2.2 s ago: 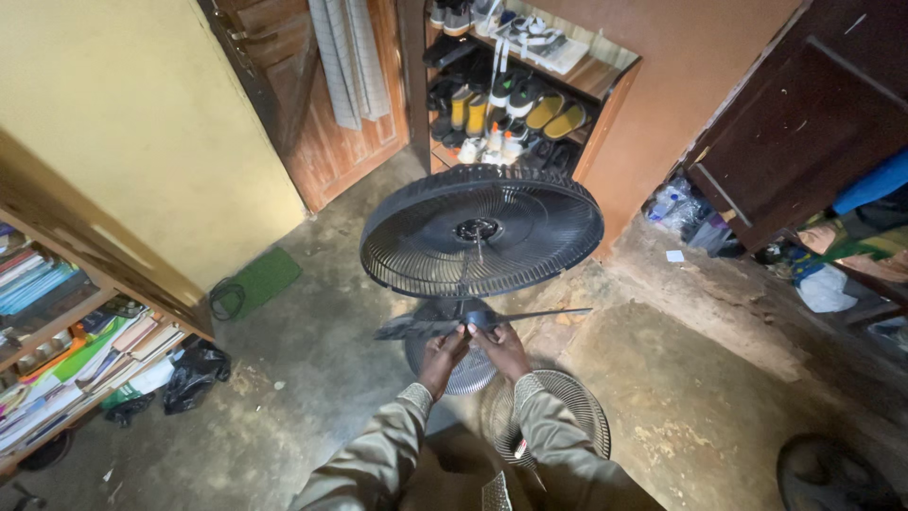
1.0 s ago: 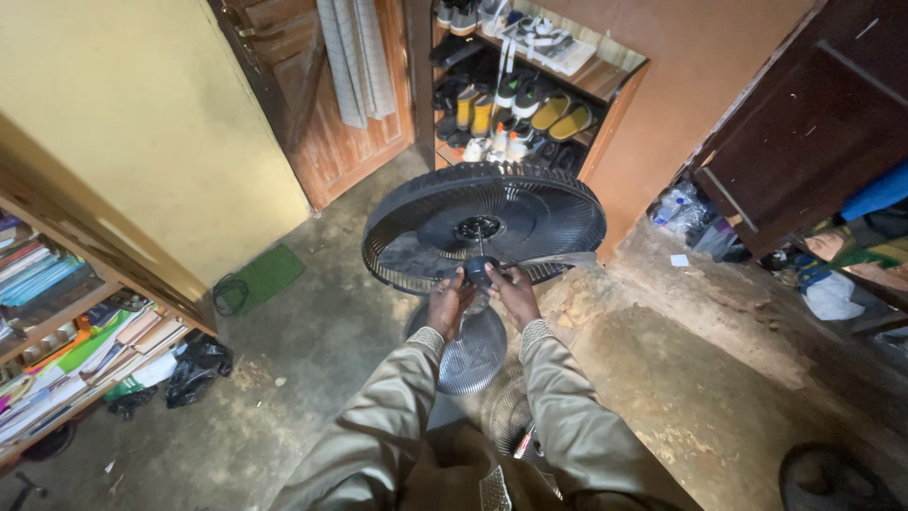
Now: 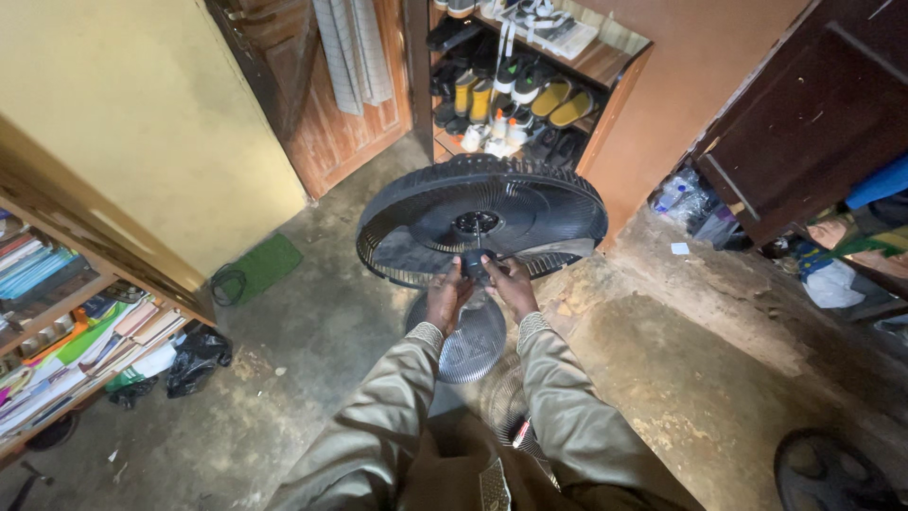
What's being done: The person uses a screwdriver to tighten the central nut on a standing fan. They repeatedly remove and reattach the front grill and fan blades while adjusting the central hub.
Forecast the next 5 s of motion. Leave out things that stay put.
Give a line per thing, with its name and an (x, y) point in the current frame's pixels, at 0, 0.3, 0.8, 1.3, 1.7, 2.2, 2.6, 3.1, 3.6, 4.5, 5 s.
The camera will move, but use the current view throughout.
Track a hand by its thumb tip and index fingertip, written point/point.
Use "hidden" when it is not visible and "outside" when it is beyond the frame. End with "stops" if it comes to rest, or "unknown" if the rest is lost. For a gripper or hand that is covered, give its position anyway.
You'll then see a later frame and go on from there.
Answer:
right hand: (482, 259)/(488, 261) (477, 273)/(486, 274) (488, 269)/(498, 271) (497, 221)/(499, 204) (496, 215)/(498, 200) (493, 220)/(502, 185) (488, 223)/(501, 186) (503, 223)/(501, 201) (494, 251)/(492, 241) (488, 259)/(490, 259) (483, 263)/(486, 263)

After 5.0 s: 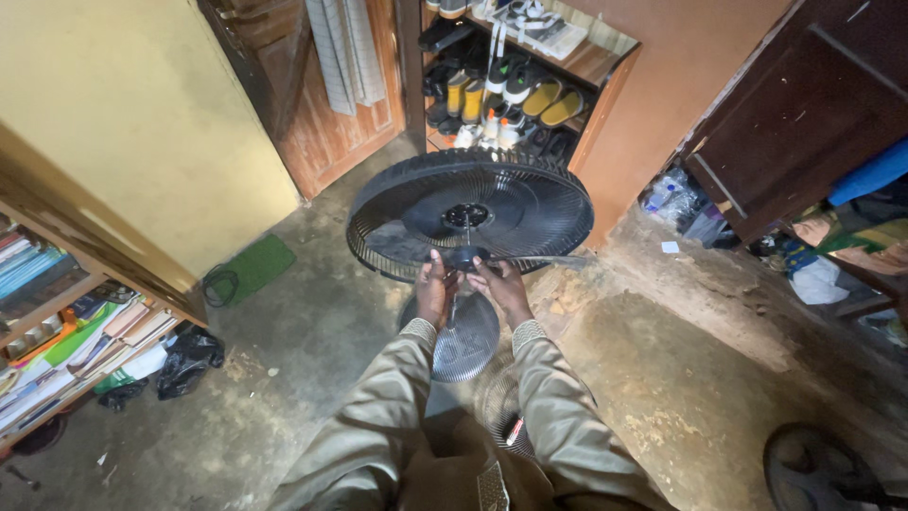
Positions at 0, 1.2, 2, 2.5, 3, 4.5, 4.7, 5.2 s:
grey three-blade fan propeller: (465, 258) (563, 363) (543, 471) (573, 428) (558, 415) (604, 450) stops
screwdriver with stars-and-stripes handle: (515, 429) (515, 429) (515, 429) (524, 419) hidden (509, 316) (514, 316) (517, 311)
left hand: (432, 255)/(444, 263) (547, 356)/(544, 355) (529, 460)/(528, 462) (536, 425)/(533, 401) (527, 436)/(520, 425) (498, 337)/(507, 323) (489, 325)/(493, 310) (486, 265)/(475, 268)
right hand: (478, 260)/(481, 260) (575, 368)/(574, 367) (556, 472)/(558, 472) (582, 422)/(588, 426) (532, 422)/(532, 423) (516, 332)/(511, 316) (524, 331)/(517, 316) (535, 327)/(527, 312)

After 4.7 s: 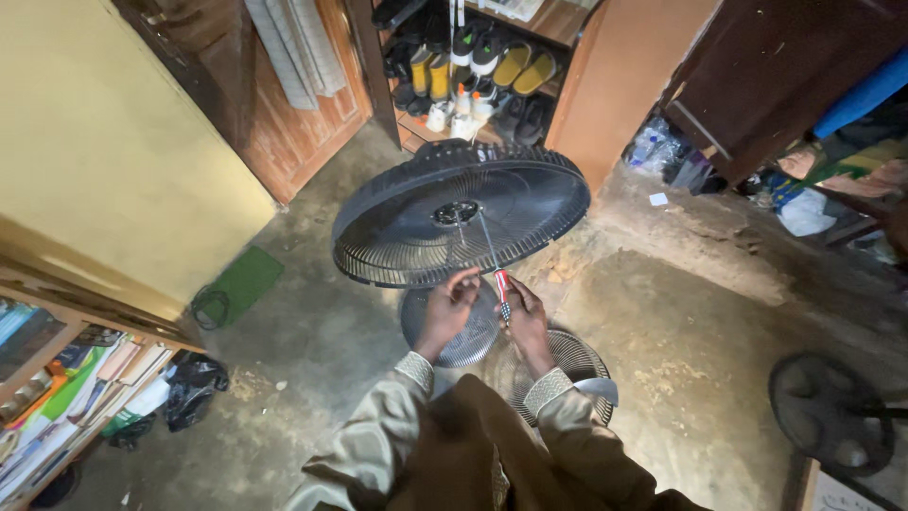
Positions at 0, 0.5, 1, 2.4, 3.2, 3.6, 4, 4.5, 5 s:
left hand: (475, 288)/(478, 274) (467, 232)/(457, 237) (466, 232)/(466, 246) (468, 233)/(464, 241) (466, 230)/(463, 240) (465, 230)/(465, 244) (464, 231)/(463, 242) (463, 229)/(462, 238) (461, 228)/(460, 235)

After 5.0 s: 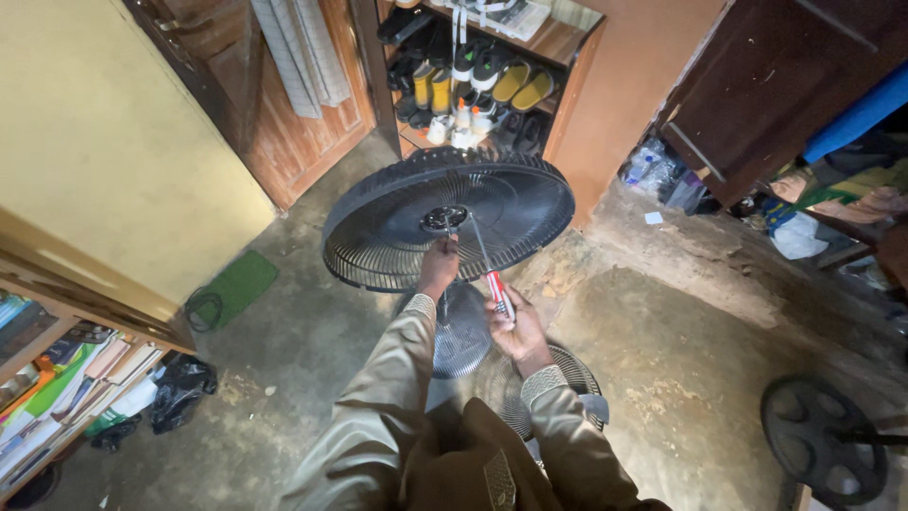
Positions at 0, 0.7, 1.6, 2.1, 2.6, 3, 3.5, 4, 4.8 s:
right hand: (508, 285)/(482, 279) (502, 282)/(487, 286) (508, 289)/(491, 293) (497, 294)/(492, 290) (506, 293)/(482, 290) (512, 289)/(511, 285) (507, 290)/(488, 289) (506, 288)/(499, 287) (510, 284)/(501, 281)

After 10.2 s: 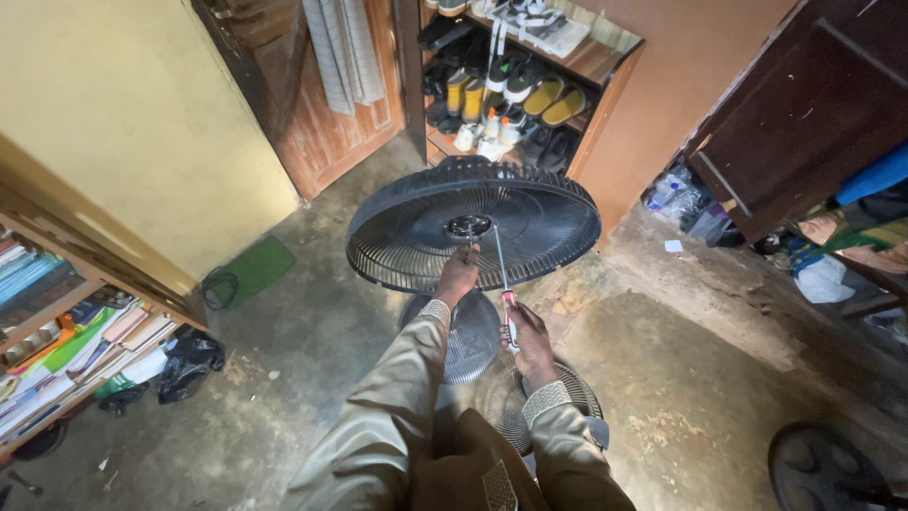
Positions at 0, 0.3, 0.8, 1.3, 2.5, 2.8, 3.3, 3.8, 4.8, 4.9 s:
screwdriver with stars-and-stripes handle: (508, 297) (507, 299) (514, 317) (527, 347) (463, 292) (464, 288) (460, 287) stops
left hand: (476, 246)/(475, 255) (473, 247)/(478, 255) (487, 276)/(494, 282) (497, 261)/(513, 264) (412, 282)/(417, 290) (409, 258)/(416, 278) (420, 239)/(428, 243) (426, 237)/(429, 237) (416, 219)/(419, 219) (411, 208)/(424, 207)
right hand: (508, 305)/(504, 303) (507, 308)/(505, 305) (516, 330)/(512, 322) (531, 364)/(531, 352) (466, 306)/(462, 300) (465, 301)/(462, 296) (462, 301)/(458, 297) (452, 306)/(453, 298) stops

